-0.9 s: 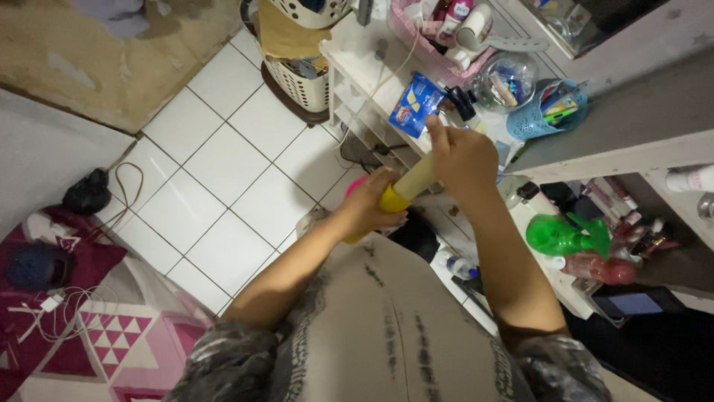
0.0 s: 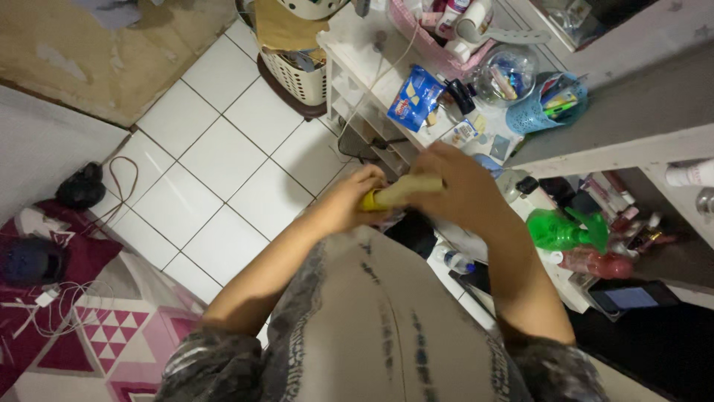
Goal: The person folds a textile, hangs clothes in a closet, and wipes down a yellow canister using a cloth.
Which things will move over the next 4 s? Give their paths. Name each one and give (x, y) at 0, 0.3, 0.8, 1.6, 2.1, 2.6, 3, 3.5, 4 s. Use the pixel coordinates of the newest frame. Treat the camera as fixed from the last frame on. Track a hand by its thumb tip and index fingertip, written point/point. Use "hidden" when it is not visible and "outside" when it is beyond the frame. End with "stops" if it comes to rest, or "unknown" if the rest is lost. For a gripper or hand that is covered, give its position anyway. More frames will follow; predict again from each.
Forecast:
yellow box with red label: (367, 203) (336, 185) (346, 177) (380, 225) (410, 216) (409, 226) (439, 232) (454, 261) (450, 242)
beige roll of wrap: (408, 190) (390, 190) (395, 189) (413, 192) (456, 146) (452, 172) (489, 190) (504, 226) hidden
left hand: (385, 222)/(388, 188) (362, 201)/(372, 172) (365, 179)/(380, 159) (415, 227)/(411, 193) (440, 207)/(433, 191) (445, 215)/(441, 194) (477, 227)/(474, 211) (497, 259)/(492, 249) (475, 240)/(490, 206)
right hand: (416, 189)/(419, 170) (408, 206)/(395, 175) (402, 203)/(393, 187) (396, 163)/(402, 154) (444, 165)/(444, 143) (456, 167)/(455, 160) (505, 195)/(507, 186) (512, 240)/(504, 252) (488, 233)/(468, 218)

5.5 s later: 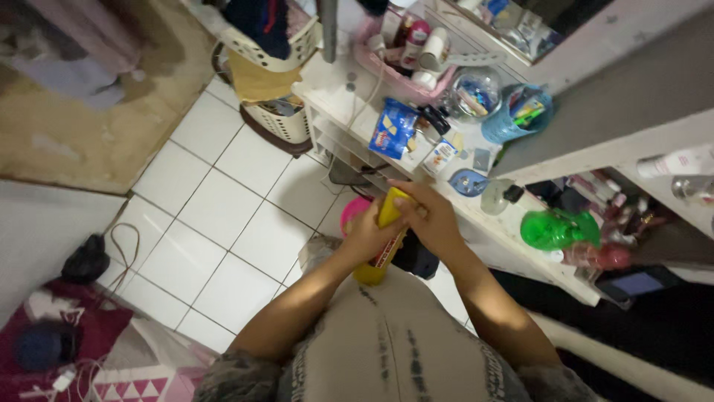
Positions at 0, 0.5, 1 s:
yellow box with red label: (383, 237) (402, 191) (351, 50)
left hand: (409, 222)/(397, 199) (402, 202)/(394, 175) (331, 149)/(324, 134)
right hand: (400, 200)/(394, 184) (410, 195)/(421, 172) (360, 59)/(373, 41)

